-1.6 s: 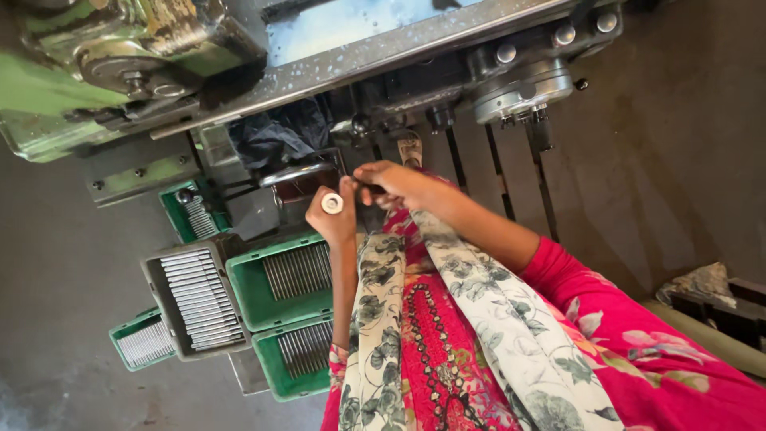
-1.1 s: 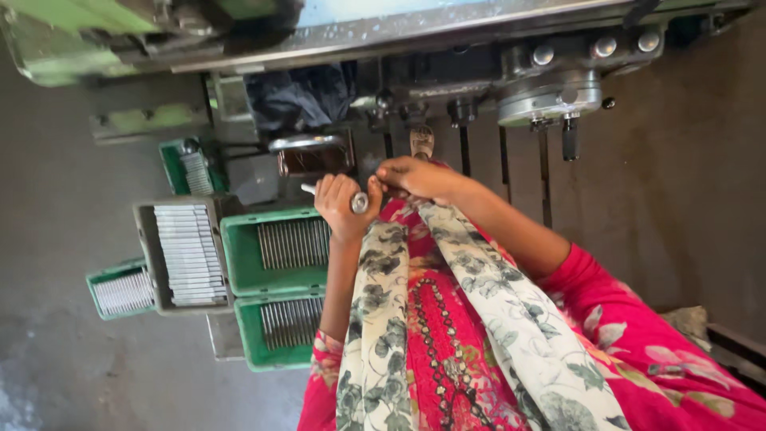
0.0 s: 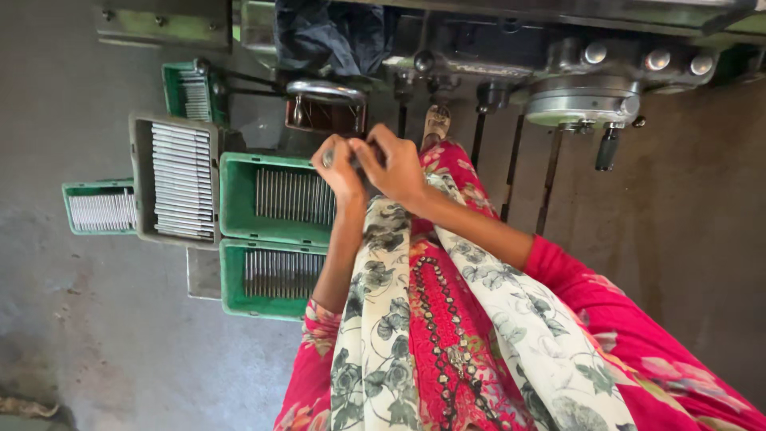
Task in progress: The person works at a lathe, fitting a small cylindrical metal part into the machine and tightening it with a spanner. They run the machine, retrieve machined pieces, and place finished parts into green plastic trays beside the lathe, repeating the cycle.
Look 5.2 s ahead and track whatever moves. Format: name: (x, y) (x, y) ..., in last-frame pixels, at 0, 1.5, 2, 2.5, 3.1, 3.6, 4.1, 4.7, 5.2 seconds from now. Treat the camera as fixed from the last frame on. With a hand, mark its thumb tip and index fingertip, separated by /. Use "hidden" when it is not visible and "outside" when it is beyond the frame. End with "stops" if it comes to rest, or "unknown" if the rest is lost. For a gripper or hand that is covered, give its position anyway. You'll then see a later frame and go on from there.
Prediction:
steel rod: (329, 158) (316, 204) hidden hidden hidden hidden hidden hidden hidden
steel rod: hidden hidden hidden (296, 268) (407, 86) (404, 106) (402, 127) (411, 117) (430, 6)
round metal clamp collar: (357, 156) (538, 150) (537, 141) (518, 143) (416, 76) (409, 97) (401, 119) (417, 105) outside
small metal spanner key: hidden hidden hidden hidden hidden hidden hidden (451, 114) outside
left hand: (343, 136)/(346, 158) (325, 210)/(313, 199) (313, 272)/(302, 254) (295, 260)/(295, 261) (421, 86)/(404, 66) (445, 135)/(430, 113) (428, 123)/(411, 108) (444, 117)/(436, 110) outside/(458, 15)
right hand: (351, 139)/(368, 147) (551, 150)/(558, 146) (552, 141)/(556, 135) (530, 142)/(535, 137) (438, 75)/(446, 73) (461, 111)/(464, 134) (480, 108)/(476, 124) (463, 120)/(456, 106) outside

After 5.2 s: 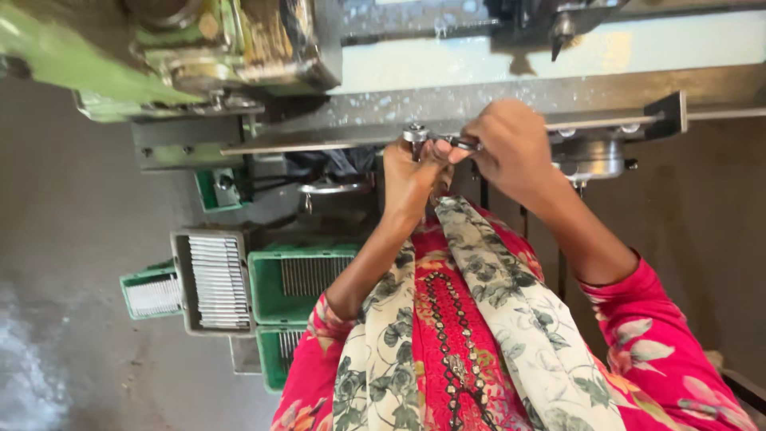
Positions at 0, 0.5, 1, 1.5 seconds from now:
steel rod: (415, 150) (439, 36) outside outside
round metal clamp collar: (415, 133) (441, 13) outside hidden
small metal spanner key: (461, 142) (498, 27) hidden hidden
left hand: (448, 142)/(439, 151) (467, 18)/(461, 49) outside outside
right hand: (469, 145)/(475, 135) (481, 20)/(508, 36) outside unknown

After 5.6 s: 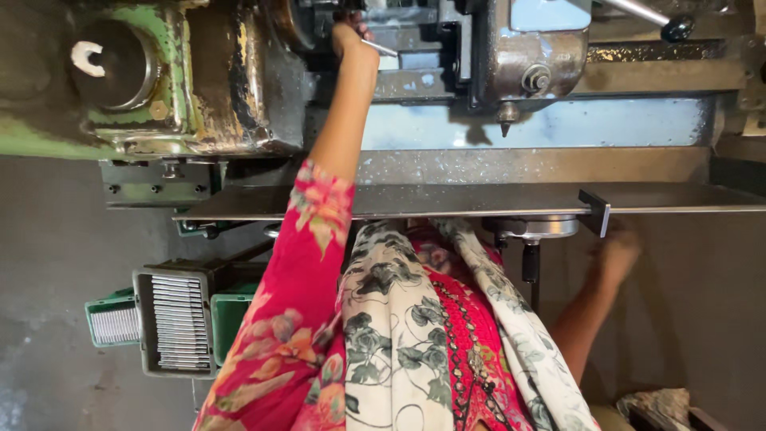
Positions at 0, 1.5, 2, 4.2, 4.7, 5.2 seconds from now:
steel rod: (373, 47) (302, 234) (277, 273) hidden hidden hidden
round metal clamp collar: hidden (301, 233) (317, 283) (478, 253) (506, 271) (508, 256)
small metal spanner key: hidden (331, 221) (343, 243) hidden hidden hidden
left hand: outside (314, 211)/(315, 232) (321, 254)/(309, 280) unknown
right hand: (628, 223)/(615, 229) (346, 212)/(335, 225) (339, 236)/(350, 254) (491, 254)/(487, 251) (516, 271)/(520, 265) (518, 254)/(525, 248)

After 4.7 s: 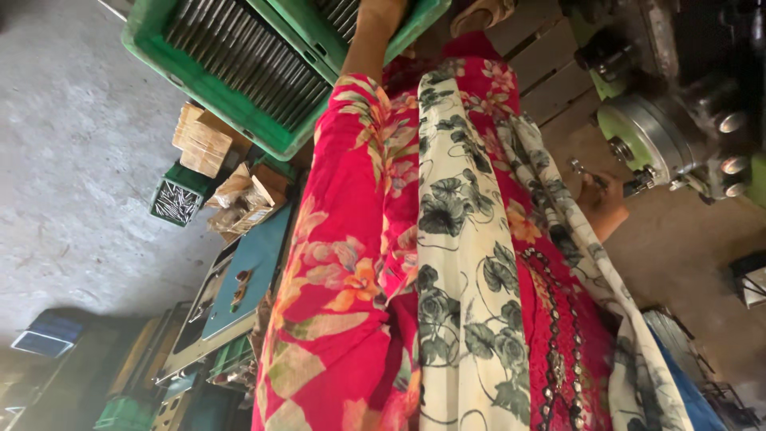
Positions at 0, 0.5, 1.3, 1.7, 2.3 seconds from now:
steel rod: hidden hidden (253, 24) (354, 13) outside
round metal clamp collar: (577, 166) (581, 155) (567, 107) outside outside
right hand: (587, 175)/(597, 174) (594, 163)/(603, 163) (574, 112)/(584, 111) outside (607, 42)/(627, 29)

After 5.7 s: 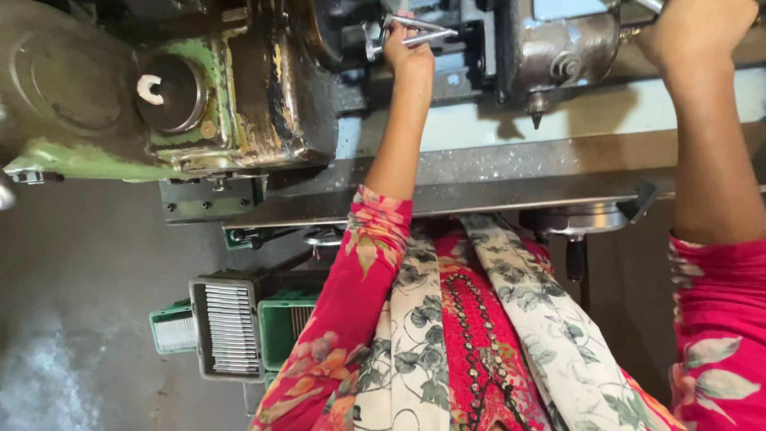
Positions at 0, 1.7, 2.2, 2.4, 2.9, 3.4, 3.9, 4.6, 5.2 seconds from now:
steel rod: (419, 24) hidden hidden hidden (369, 75) (252, 286) (354, 231) (344, 278) (344, 272)
steel rod: (419, 40) (402, 11) hidden hidden hidden hidden hidden hidden hidden
round metal clamp collar: hidden hidden hidden hidden (340, 35) (249, 283) (353, 231) (375, 296) (358, 282)

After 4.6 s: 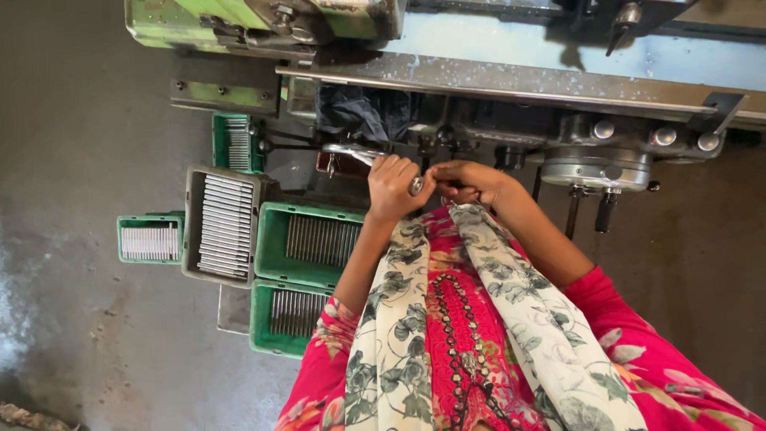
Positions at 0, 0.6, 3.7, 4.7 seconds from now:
steel rod: hidden hidden (425, 151) (426, 182)
round metal clamp collar: (415, 186) (397, 173) (448, 122) (429, 179)
left hand: (429, 167)/(411, 177) (407, 156)/(401, 170) (435, 136)/(420, 127) (433, 185)/(425, 165)
right hand: (434, 167)/(434, 180) (422, 154)/(430, 170) (468, 120)/(469, 121) (467, 184)/(461, 186)

